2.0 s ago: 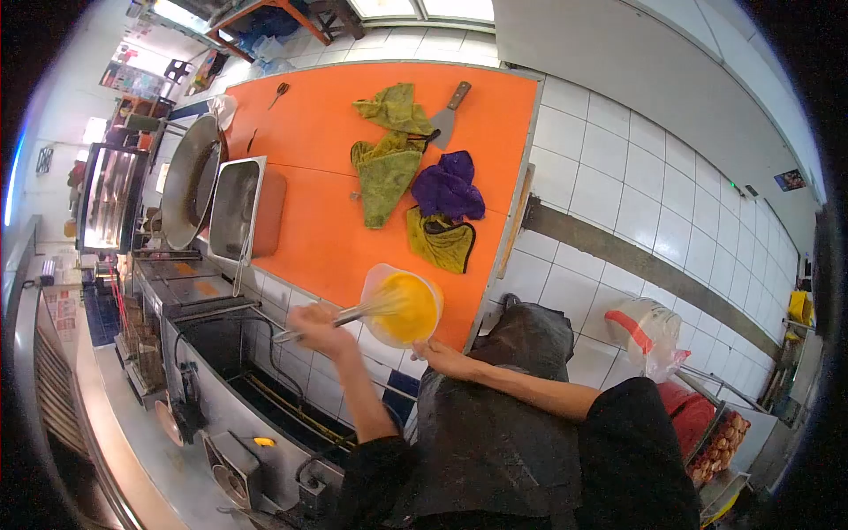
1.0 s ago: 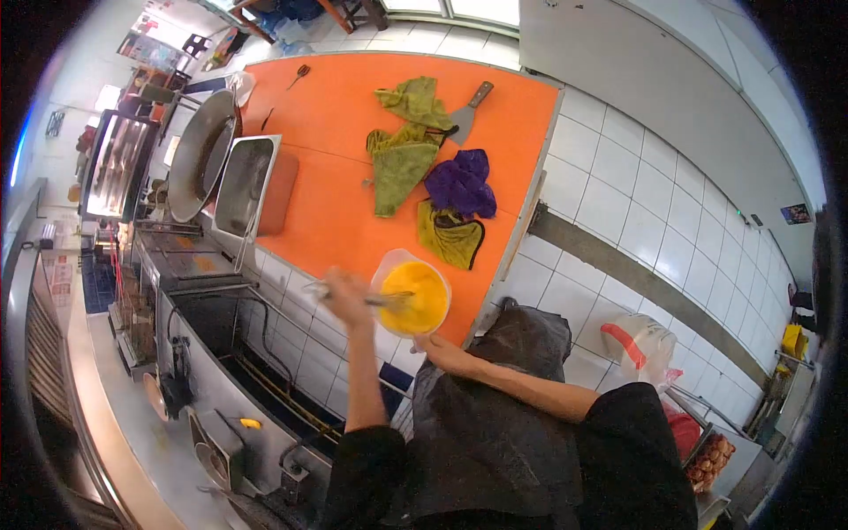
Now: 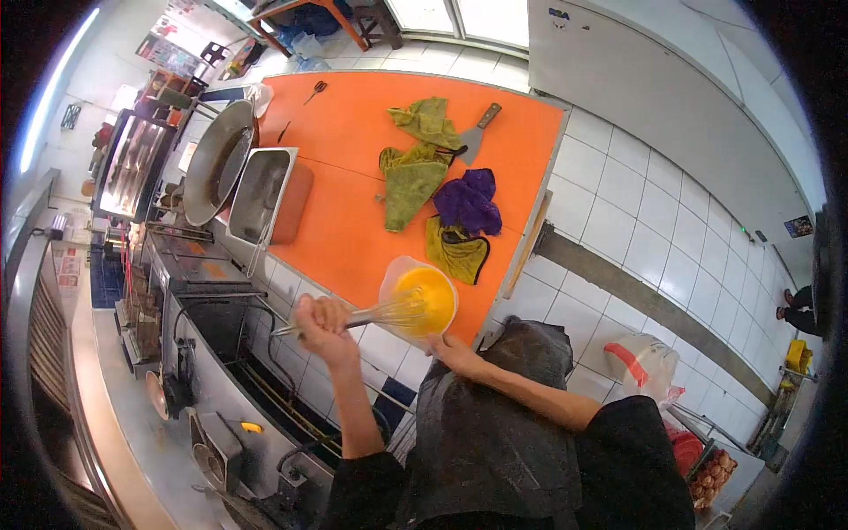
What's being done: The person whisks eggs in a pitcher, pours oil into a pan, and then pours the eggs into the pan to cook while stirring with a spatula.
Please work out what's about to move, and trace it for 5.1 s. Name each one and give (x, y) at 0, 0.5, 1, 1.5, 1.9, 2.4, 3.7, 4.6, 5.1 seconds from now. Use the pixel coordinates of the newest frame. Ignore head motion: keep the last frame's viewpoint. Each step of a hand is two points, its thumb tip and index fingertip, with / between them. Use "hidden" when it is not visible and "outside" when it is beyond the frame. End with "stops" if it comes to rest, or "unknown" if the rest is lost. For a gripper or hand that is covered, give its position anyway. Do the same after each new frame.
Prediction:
metal whisk: (364, 317) (303, 376) (403, 322) (352, 332) (371, 311) (368, 299) (372, 302) (372, 316) (390, 314)
left hand: (303, 293)/(318, 317) (207, 414)/(243, 431) (366, 305)/(380, 322) (295, 311)/(317, 339) (340, 288)/(353, 303) (337, 274)/(346, 294) (330, 277)/(340, 303) (331, 300)/(342, 321) (350, 286)/(363, 304)

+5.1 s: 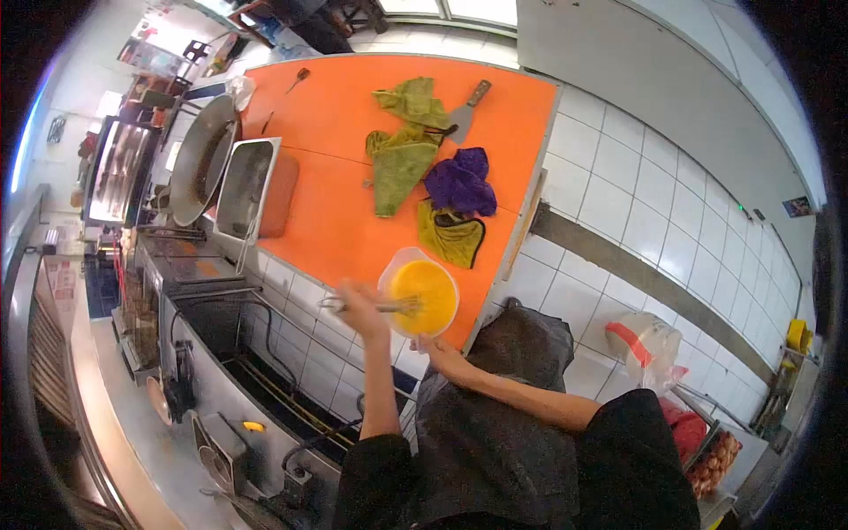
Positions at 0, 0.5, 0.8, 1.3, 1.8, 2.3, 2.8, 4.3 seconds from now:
clear plastic pitcher of beaten eggs: (419, 294) (425, 299) (424, 295) (425, 293) (427, 290) (427, 281) (434, 280) (202, 387)
metal whisk: (383, 306) (386, 307) (379, 305) (384, 300) (390, 291) (402, 300) (414, 307) (195, 412)
left hand: (339, 278)/(354, 297) (343, 287)/(359, 308) (329, 289)/(345, 313) (327, 284)/(346, 298) (342, 264)/(353, 279) (382, 287)/(385, 282) (428, 406)/(428, 409) (182, 410)/(180, 414)
right hand: (423, 330)/(416, 346) (421, 338)/(415, 352) (424, 331)/(420, 346) (425, 326)/(419, 343) (427, 322)/(424, 340) (437, 313)/(439, 336) (459, 305)/(460, 314) (202, 378)/(211, 382)

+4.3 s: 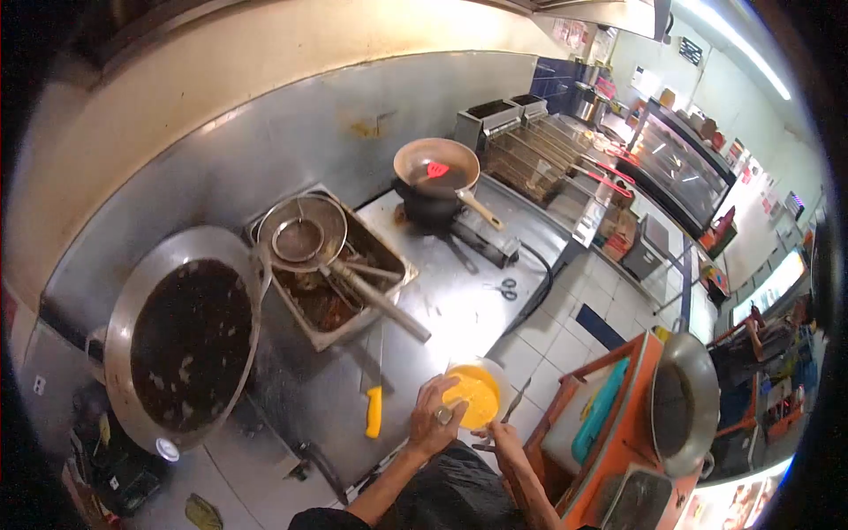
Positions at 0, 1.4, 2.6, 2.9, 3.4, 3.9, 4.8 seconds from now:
clear plastic pitcher of beaten eggs: (473, 395) (460, 307) stops
metal whisk: (448, 411) (450, 308) (443, 310) stops
yellow-handled knife: (375, 391) (375, 391) (372, 395) (367, 421) (489, 426) (585, 416) hidden
black-handled scissors: (505, 288) (505, 288) (502, 283) (495, 294) (575, 364) hidden hidden
left hand: (466, 401)/(455, 378) (432, 278)/(440, 284) (380, 386)/(365, 385) (396, 415)/(381, 408) (483, 429)/(472, 431) (607, 407)/(601, 400) (610, 316)/(608, 312)
right hand: (491, 417)/(479, 427) (478, 323)/(470, 340) (504, 292)/(499, 270) (508, 296)/(508, 289) (589, 354)/(575, 361) (620, 441)/(613, 440) (611, 355)/(602, 360)

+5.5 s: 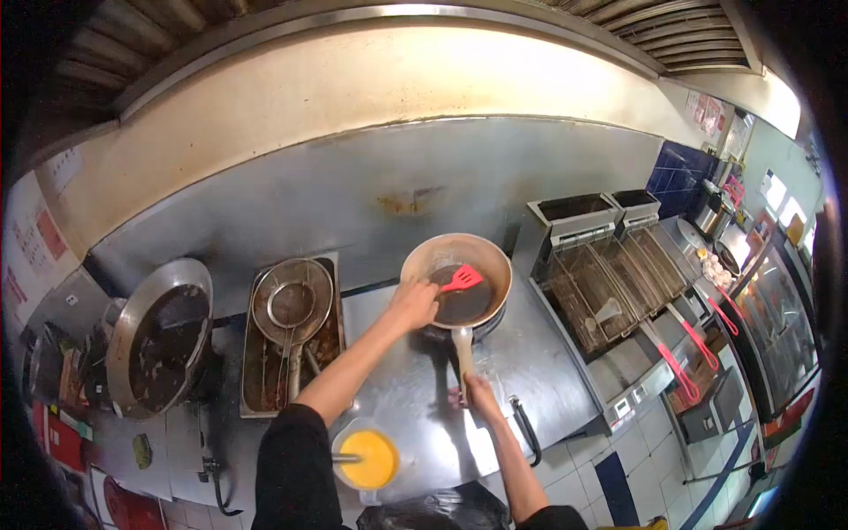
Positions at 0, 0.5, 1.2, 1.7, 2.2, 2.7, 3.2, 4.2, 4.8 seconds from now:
red spatula with wooden handle: (456, 282) (444, 274) (277, 337) (280, 326) stops
small olive-green cloth: (142, 450) (142, 450) (142, 450) (142, 450) (142, 450) (142, 450) (142, 450) (140, 453) (123, 507)
left hand: (438, 302)/(437, 292) (423, 287)/(417, 282) (262, 358)/(259, 357) (273, 350)/(272, 346) (288, 495)/(289, 490) outside outside unknown
right hand: (470, 370)/(463, 378) (500, 396)/(481, 408) (496, 421)/(491, 427) (498, 422)/(499, 426) (495, 424)/(501, 421) (494, 429)/(504, 415) (338, 521)/(340, 510) (139, 460)/(132, 450) (111, 510)/(106, 501)

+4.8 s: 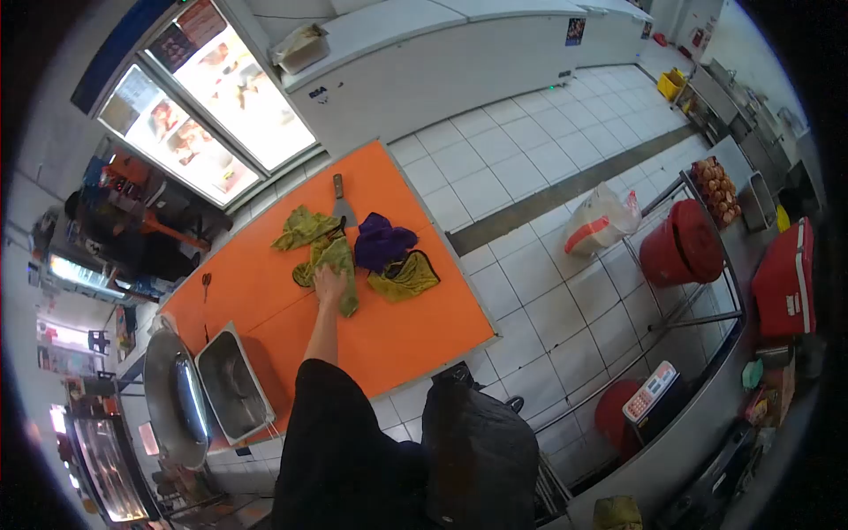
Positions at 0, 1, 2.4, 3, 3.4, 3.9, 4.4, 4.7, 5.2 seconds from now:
small olive-green cloth: (617, 514) outside (314, 392) hidden hidden hidden hidden (322, 361) (322, 361)
light green cloth: (338, 269) (429, 338) hidden hidden hidden hidden hidden hidden (312, 263)
left hand: (345, 269)/(335, 265) (450, 383)/(450, 369) outside outside (577, 500)/(578, 497) (761, 455)/(757, 457) (773, 425)/(771, 424) (761, 447)/(760, 443) (780, 435)/(778, 430)
right hand: (644, 497)/(655, 498) outside (296, 458)/(283, 449) outside outside (558, 518)/(557, 518) (672, 493)/(669, 493) (653, 435)/(650, 436) (630, 370)/(622, 365)

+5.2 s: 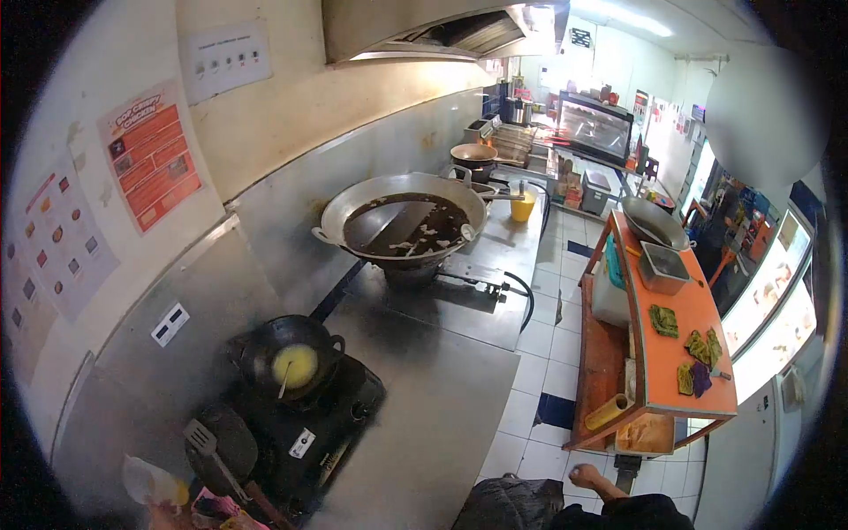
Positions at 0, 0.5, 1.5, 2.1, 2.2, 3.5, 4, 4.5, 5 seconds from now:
metal whisk: (504, 196) (504, 196) (504, 196) (504, 196) (504, 196) (520, 189) (517, 190) (519, 191) (516, 197)
small clear jug of oil: (155, 484) (278, 437) (523, 226) (509, 219) stops
left hand: (177, 500)/(182, 507) (252, 460)/(265, 469) (525, 225)/(528, 236) (537, 180)/(532, 182) (536, 172)/(527, 169) (512, 171)/(516, 173) (508, 171)/(513, 174) (511, 173)/(516, 175) (508, 177)/(513, 179)
right hand: (570, 472)/(574, 471) (584, 457)/(584, 460) (617, 285)/(616, 288) (552, 190)/(550, 193) (544, 191)/(542, 196) (532, 192)/(530, 202) stops

